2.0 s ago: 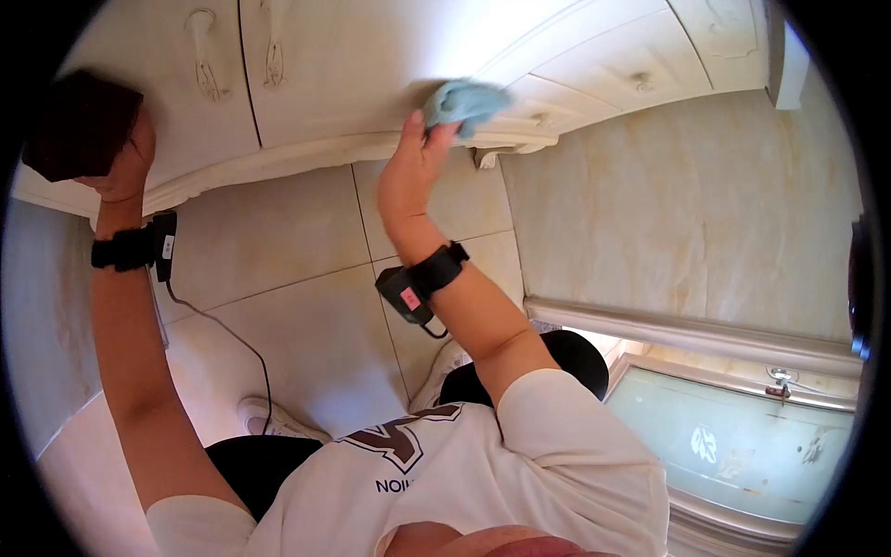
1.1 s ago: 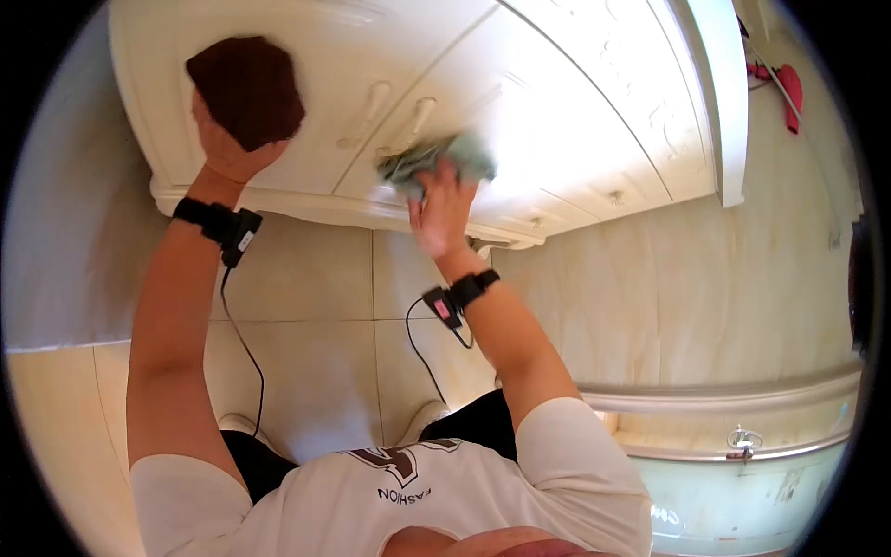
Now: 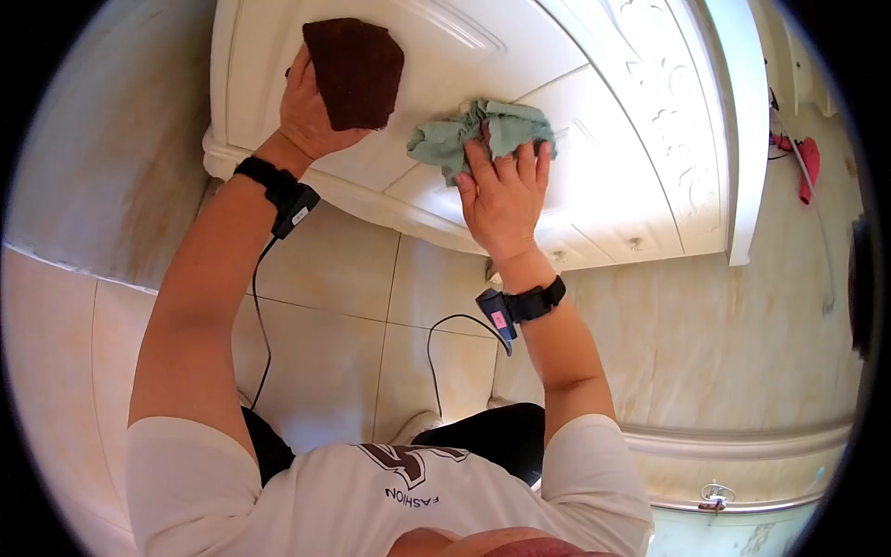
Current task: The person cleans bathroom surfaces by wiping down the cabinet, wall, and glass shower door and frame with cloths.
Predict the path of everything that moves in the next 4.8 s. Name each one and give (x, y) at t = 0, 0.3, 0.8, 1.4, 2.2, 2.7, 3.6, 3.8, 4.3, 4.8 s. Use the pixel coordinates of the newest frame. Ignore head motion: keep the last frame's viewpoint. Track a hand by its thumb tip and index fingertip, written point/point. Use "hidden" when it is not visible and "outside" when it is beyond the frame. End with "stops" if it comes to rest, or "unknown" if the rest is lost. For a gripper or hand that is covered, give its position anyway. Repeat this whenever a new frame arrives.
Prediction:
teal cleaning cloth: (482, 136) (594, 108) (575, 151) (575, 139) (397, 193) (496, 225) (584, 238) (547, 217) (581, 236) (616, 231)
dark brown cloth: (354, 71) (351, 73) (354, 77) (357, 85) (359, 90) (330, 69) (335, 70) (330, 69) (327, 72) (317, 73)
left hand: (381, 108)/(388, 61) (374, 110)/(386, 67) (383, 98)/(389, 47) (381, 105)/(387, 54) (379, 104)/(388, 54) (364, 107)/(367, 68) (367, 109)/(370, 65) (364, 106)/(366, 61) (363, 105)/(360, 59) (350, 101)/(349, 62)
right hand: (463, 176)/(470, 143) (570, 122)/(579, 114) (525, 167)/(552, 149) (511, 150)/(538, 131) (374, 226)/(394, 201) (462, 209)/(471, 214) (579, 228)/(567, 222) (535, 205)/(537, 207) (595, 232)/(580, 231) (621, 225)/(614, 233)

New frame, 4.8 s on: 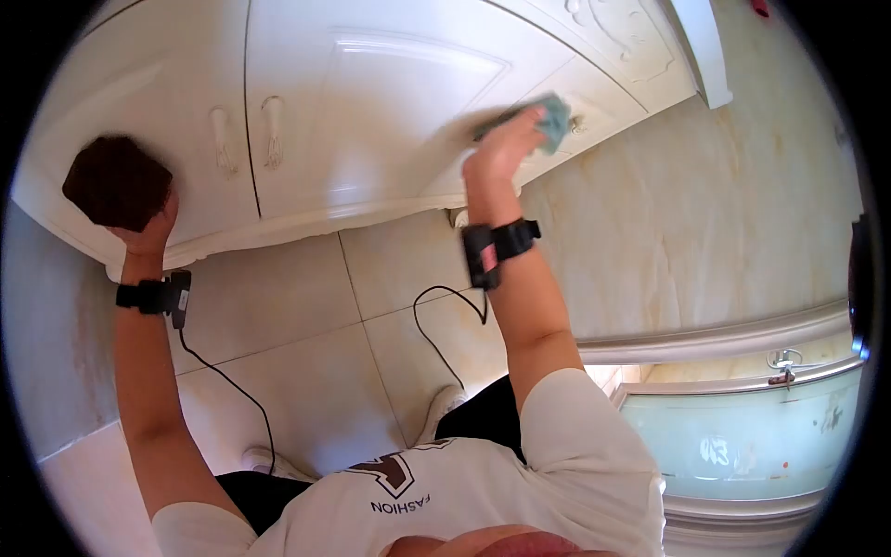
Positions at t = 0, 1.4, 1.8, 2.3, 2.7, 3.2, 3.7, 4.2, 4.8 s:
teal cleaning cloth: (540, 120) (559, 163) (447, 196) (534, 46) (500, 4) outside outside (222, 5) (219, 10)
dark brown cloth: (117, 182) (103, 198) (108, 189) (118, 182) (124, 175) (140, 158) (159, 231) (127, 221) (146, 251)
left hand: (163, 174)/(132, 152) (143, 187)/(132, 176) (152, 176)/(131, 158) (172, 177)/(139, 149) (165, 173)/(142, 143) (173, 169)/(150, 132) (177, 243)/(167, 215) (150, 218)/(132, 195) (165, 255)/(149, 230)
right hand: (538, 111)/(542, 123) (572, 153)/(549, 141) (439, 186)/(449, 185) (487, 45)/(559, 35) (418, 26)/outside (235, 34)/outside (216, 38)/outside (213, 49)/outside (209, 53)/outside

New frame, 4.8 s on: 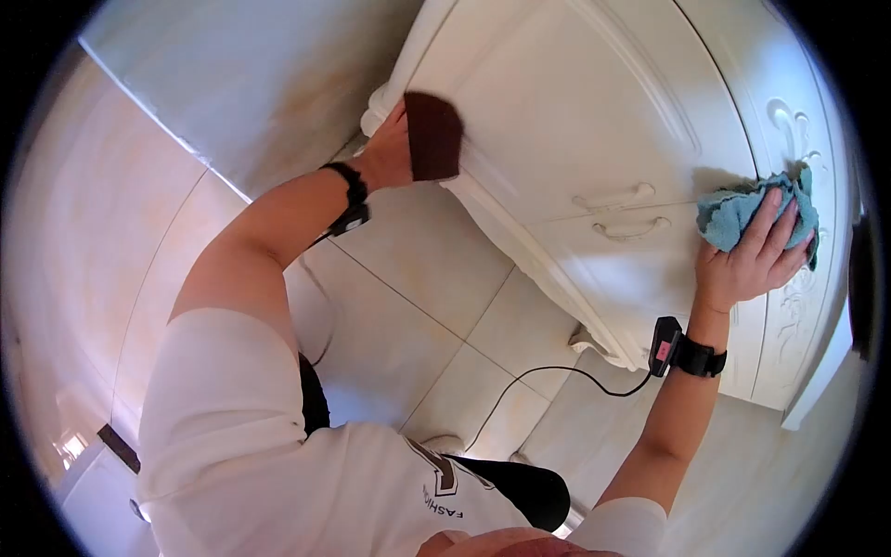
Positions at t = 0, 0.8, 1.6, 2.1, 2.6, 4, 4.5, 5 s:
dark brown cloth: (433, 135) (398, 58) (423, 15) outside hidden (576, 33) (696, 34) hidden
left hand: (443, 158)/(456, 127) (408, 54)/(413, 59) (453, 23)/(452, 5) outside outside (596, 87)/(592, 22) (681, 77)/(704, 12) unknown

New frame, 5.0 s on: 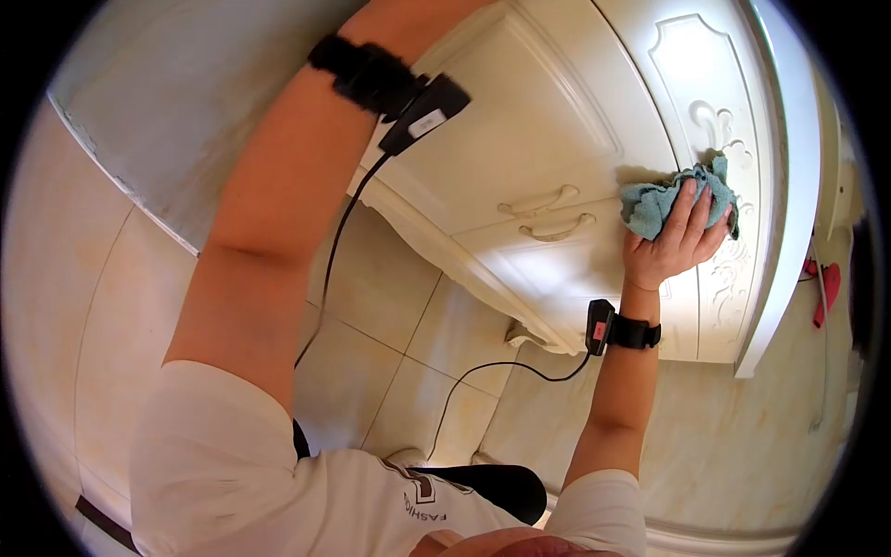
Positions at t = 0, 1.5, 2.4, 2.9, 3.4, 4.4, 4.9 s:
teal cleaning cloth: (678, 199) (618, 228) (614, 226) (617, 226) (544, 309) (605, 415) (679, 474)
dark brown cloth: hidden (505, 145) (413, 217) (327, 146) (339, 147) (378, 192) (371, 187)
left hand: outside (496, 147)/(522, 108) (394, 223)/(418, 230) (312, 161)/(330, 155) (322, 157)/(338, 145) (362, 188)/(381, 183) (357, 183)/(372, 178)
right hand: (649, 204)/(690, 177) (588, 237)/(608, 211) (592, 233)/(605, 209) (597, 232)/(608, 209) (552, 326)/(547, 308) (604, 425)/(611, 412) (662, 481)/(682, 466)

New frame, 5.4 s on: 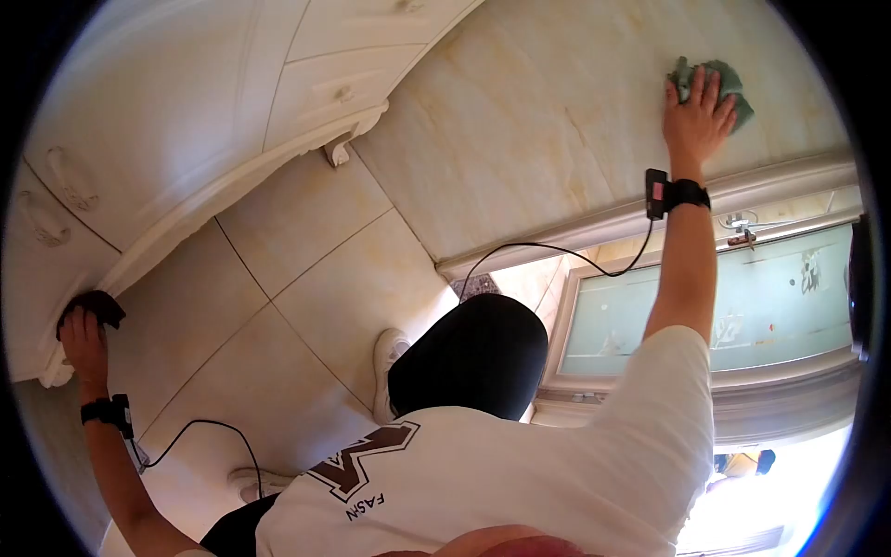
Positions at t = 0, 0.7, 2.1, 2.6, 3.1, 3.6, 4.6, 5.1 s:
teal cleaning cloth: (710, 91) (729, 138) (518, 110) (432, 57) (426, 203) (681, 126) (686, 121) (694, 108)
dark brown cloth: (93, 309) (92, 312) (114, 284) (110, 295) (112, 287) (114, 284) (261, 340) (350, 366)
left hand: (90, 324)/(85, 310) (87, 321)/(81, 309) (101, 292)/(104, 277) (100, 301)/(99, 290) (107, 294)/(106, 281) (103, 298)/(104, 280) (272, 374)/(275, 340) (344, 413)/(352, 388)
right hand: (670, 85)/(696, 68) (696, 138)/(719, 118) (515, 133)/(516, 100) (414, 72)/(428, 50) (439, 214)/(427, 205) (667, 137)/(679, 112) (677, 128)/(683, 105) (666, 127)/(681, 103)

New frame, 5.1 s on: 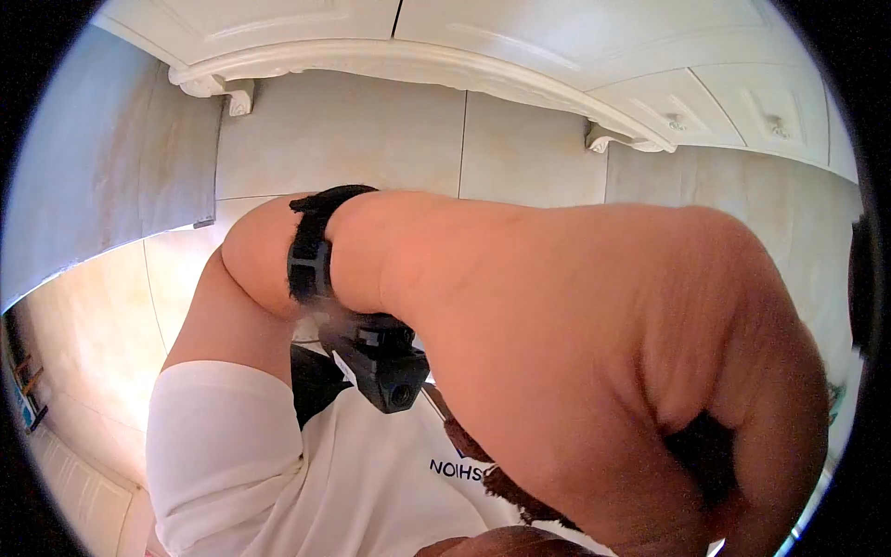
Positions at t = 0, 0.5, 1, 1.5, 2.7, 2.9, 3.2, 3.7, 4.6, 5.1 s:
teal cleaning cloth: (834, 401) (823, 404) (752, 332) hidden (806, 390) (838, 398) (802, 286) (849, 309) (701, 308) (663, 267)
dark brown cloth: (700, 454) (560, 232) (558, 154) (443, 34) (429, 38) (437, 43) (448, 48) (422, 49) (390, 116) (86, 128)
left hand: (672, 478)/(671, 457) (650, 204)/(634, 217) (588, 108)/(591, 114) (430, 17)/(449, 10) (413, 25)/(432, 16) (424, 26)/(444, 18) (441, 25)/(459, 16) (421, 18)/(436, 10) (396, 102)/(406, 99) (66, 111)/(87, 82)
right hand: (814, 392)/(833, 389) (814, 403)/(831, 391) (735, 345)/(748, 325) unknown

